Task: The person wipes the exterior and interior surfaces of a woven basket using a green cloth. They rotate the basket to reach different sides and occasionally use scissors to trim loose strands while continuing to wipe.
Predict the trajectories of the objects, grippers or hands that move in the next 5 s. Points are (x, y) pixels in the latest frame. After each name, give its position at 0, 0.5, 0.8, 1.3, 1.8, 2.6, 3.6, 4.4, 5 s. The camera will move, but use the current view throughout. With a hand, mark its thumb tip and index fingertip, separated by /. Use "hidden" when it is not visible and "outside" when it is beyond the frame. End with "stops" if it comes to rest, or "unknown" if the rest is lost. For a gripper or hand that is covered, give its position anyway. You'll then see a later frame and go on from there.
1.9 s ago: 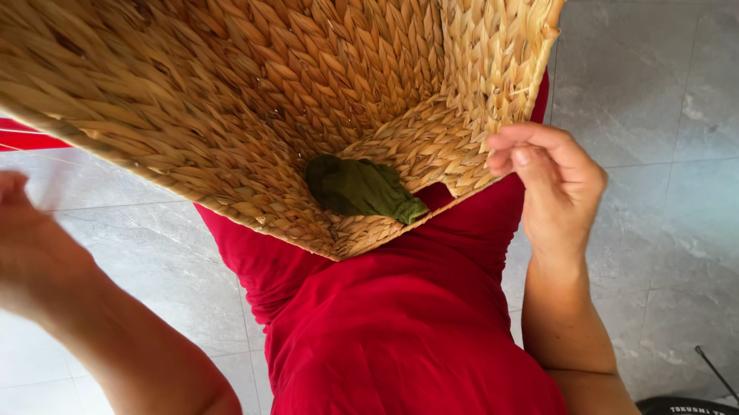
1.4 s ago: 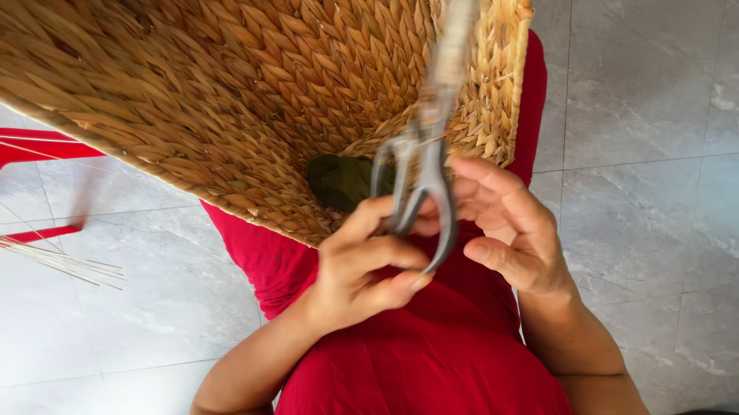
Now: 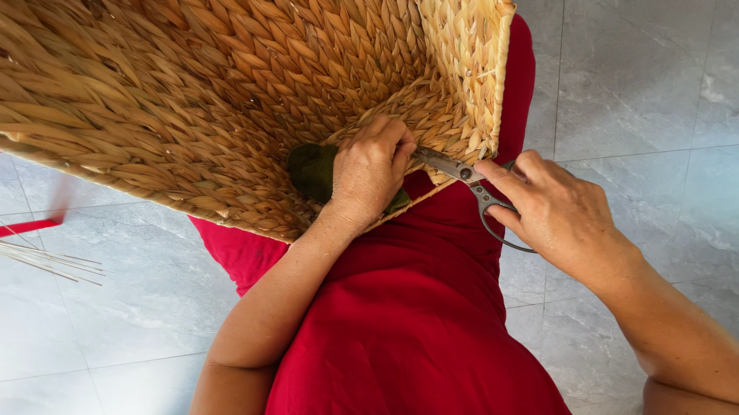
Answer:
large woven basket: (294, 86) (290, 89) (292, 88) (295, 86) (279, 63) (279, 63) outside outside outside
gray-handled scissors: (476, 180) (478, 178) (459, 182) (445, 178) (492, 186) (241, 278) outside outside outside
green cloth: (313, 171) (313, 171) (313, 171) (313, 171) (313, 171) (313, 171) (331, 162) (428, 112) outside
left hand: (410, 147)/(401, 146) (377, 148)/(387, 135) (384, 148)/(387, 144) (386, 142)/(388, 140) (304, 229)/(293, 223) (257, 275)/(270, 220) outside outside (128, 40)/outside
right hand: (493, 217)/(482, 168) (493, 218)/(486, 165) (475, 219)/(465, 164) (459, 208)/(448, 162) (493, 215)/(492, 165) (315, 284)/(297, 242) (341, 182)/(338, 126) (451, 111)/(457, 76) outside

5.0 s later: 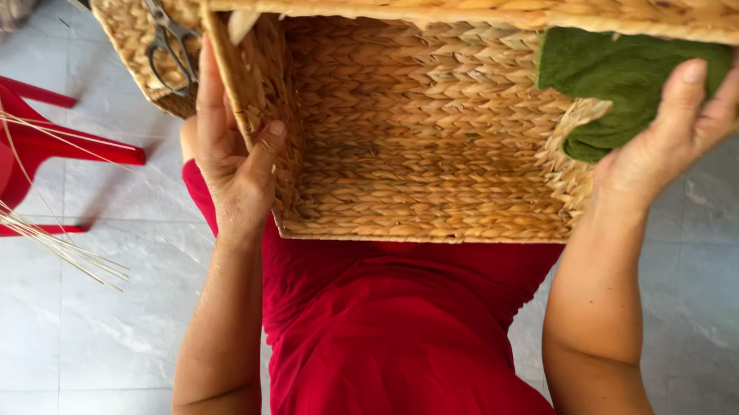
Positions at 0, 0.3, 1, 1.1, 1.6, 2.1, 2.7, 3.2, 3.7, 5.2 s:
large woven basket: (445, 115) (422, 114) (415, 115) (406, 108) (419, 113) (411, 110) (442, 115) (435, 108) (423, 97) (433, 105)
green cloth: (618, 83) (571, 86) (387, 71) (461, 68) (341, 80) (453, 124) (349, 127) (452, 96) (486, 55) (357, 93)
left hand: (279, 128)/(209, 57) (263, 133)/(202, 79) (259, 144)/(215, 69) (261, 137)/(214, 74) (276, 136)/(226, 74) (274, 143)/(223, 80) (277, 137)/(231, 72) (276, 147)/(241, 68) (273, 162)/(239, 81) (281, 162)/(245, 79)
right hand: (692, 70)/(728, 34) (627, 72)/(665, 41) (437, 66)/(412, 48) (513, 74)/(503, 37) (367, 101)/(346, 78) (492, 142)/(470, 129) (361, 149)/(348, 144) (458, 105)/(471, 80) (520, 59)/(510, 42) (353, 137)/(343, 105)

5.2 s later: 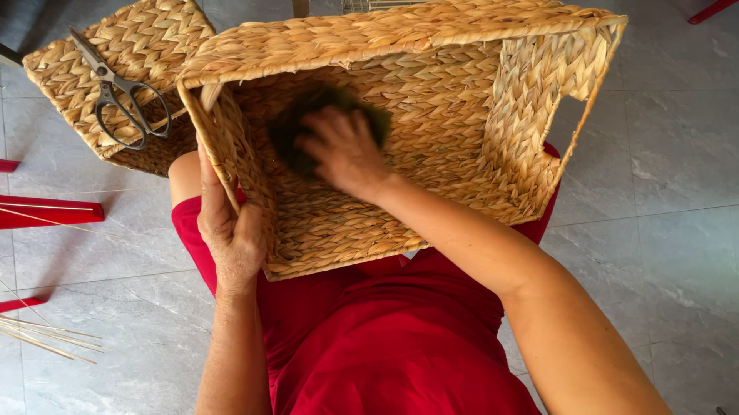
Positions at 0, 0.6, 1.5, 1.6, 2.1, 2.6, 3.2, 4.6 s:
green cloth: (318, 127) (443, 137) (453, 112) (436, 114) (362, 118) (416, 66) (353, 67) (359, 165)
right hand: (320, 168)/(305, 139) (462, 156)/(455, 124) (468, 112)/(473, 92) (442, 121)/(450, 100) (386, 115)/(383, 94) (389, 107)/(381, 61) (350, 98)/(341, 71) (395, 171)/(373, 175)

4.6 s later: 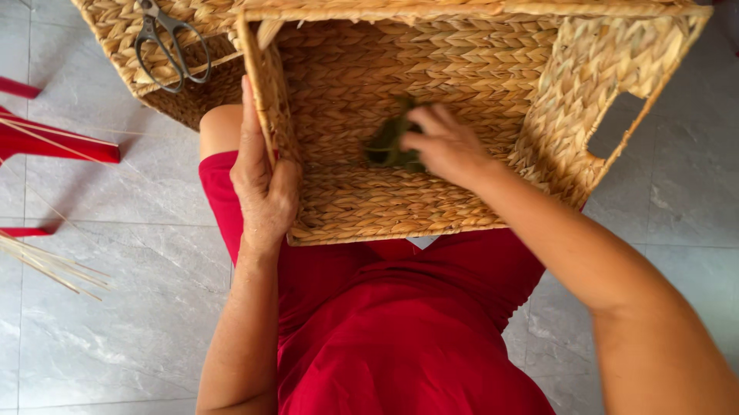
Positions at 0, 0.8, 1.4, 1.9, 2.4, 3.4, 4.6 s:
large woven basket: (439, 110) (439, 113) (436, 110) (431, 109) (429, 112) (429, 117) (409, 106)
green cloth: (395, 141) (358, 148) (479, 91) (479, 61) (411, 61) (386, 144) (451, 141)
right hand: (431, 152)/(408, 153) (389, 162)/(351, 162) (468, 105)/(482, 83) (480, 96)/(469, 80) (397, 97)/(375, 82) (417, 162)/(382, 165) (472, 142)/(448, 143)

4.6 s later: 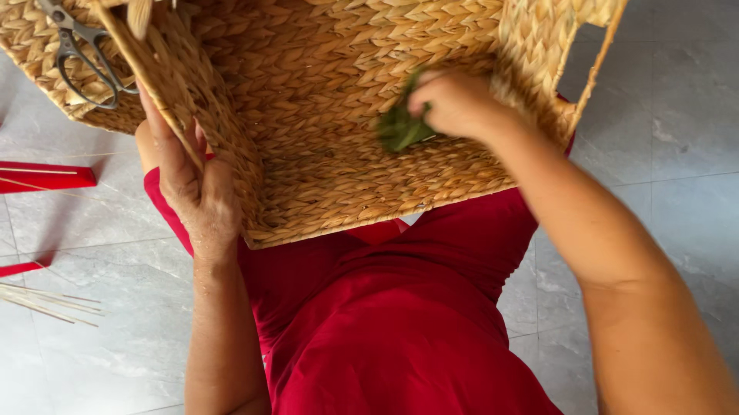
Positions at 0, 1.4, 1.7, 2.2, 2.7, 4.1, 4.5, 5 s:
large woven basket: (358, 86) (403, 99) (379, 96) (357, 102) (338, 99) (312, 124) (299, 123) (297, 121)
gray-handled scissors: (73, 35) (73, 35) (91, 63) hidden (133, 165) (595, 72) (492, 153) (444, 146)
green cloth: (404, 119) (395, 80) stops
left hand: (218, 165)/(147, 97) (121, 96)/(105, 108) (81, 94)/(77, 82) (29, 204)/(51, 167) (227, 230)/(225, 209) (450, 118)/(458, 110) (388, 152)/(391, 151) (382, 141)/(379, 143)
right hand: (437, 115)/(413, 119) (432, 224)/(400, 183) (421, 235)/(401, 188) (452, 174)/(444, 149) (397, 222)/(394, 181) (566, 94)/(584, 27) (508, 187)/(488, 137) (446, 170)/(439, 142)

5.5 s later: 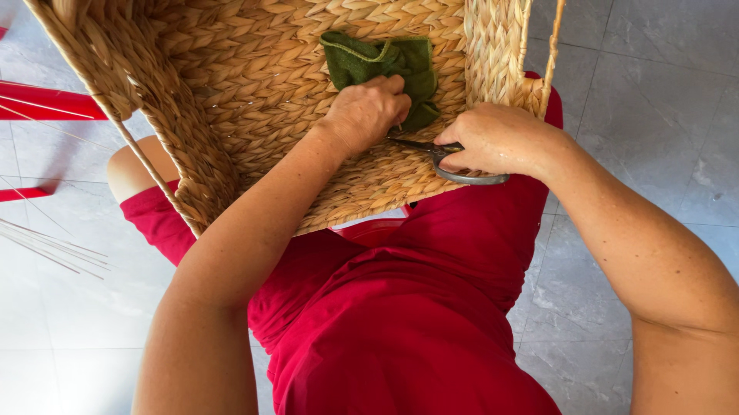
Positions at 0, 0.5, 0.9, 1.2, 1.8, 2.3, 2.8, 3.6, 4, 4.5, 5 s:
large woven basket: (306, 92) (319, 97) (321, 104) (320, 103) (309, 105) (306, 98) (309, 101) (307, 100) (305, 94) (308, 84) (323, 79)
gray-handled scissors: (445, 153) (547, 143) (527, 148) (522, 144) (529, 108) (455, 131) (452, 126) (447, 126) (433, 122) (481, 104) (494, 96)
green cloth: (383, 67) (383, 67) (384, 111) (281, 133) (306, 94) (312, 112) (312, 112) (312, 114) (310, 111) (382, 36) (292, 46)
left hand: (396, 119)/(395, 117) (444, 219)/(458, 194) (386, 140)/(413, 114) (279, 145)/(282, 115) (306, 111)/(293, 67) (329, 138)/(338, 95) (333, 141)/(342, 94) (335, 141)/(343, 93) (331, 139)/(340, 95) (389, 70)/(406, 18) (295, 94)/(324, 43)
right hand: (446, 168)/(439, 145) (546, 168)/(539, 127) (528, 171)/(525, 132) (514, 174)/(521, 125) (513, 128)/(532, 81) (453, 150)/(460, 125) (446, 147)/(459, 118) (436, 143)/(452, 115) (426, 138)/(439, 114) (472, 138)/(492, 90) (487, 132)/(506, 88)

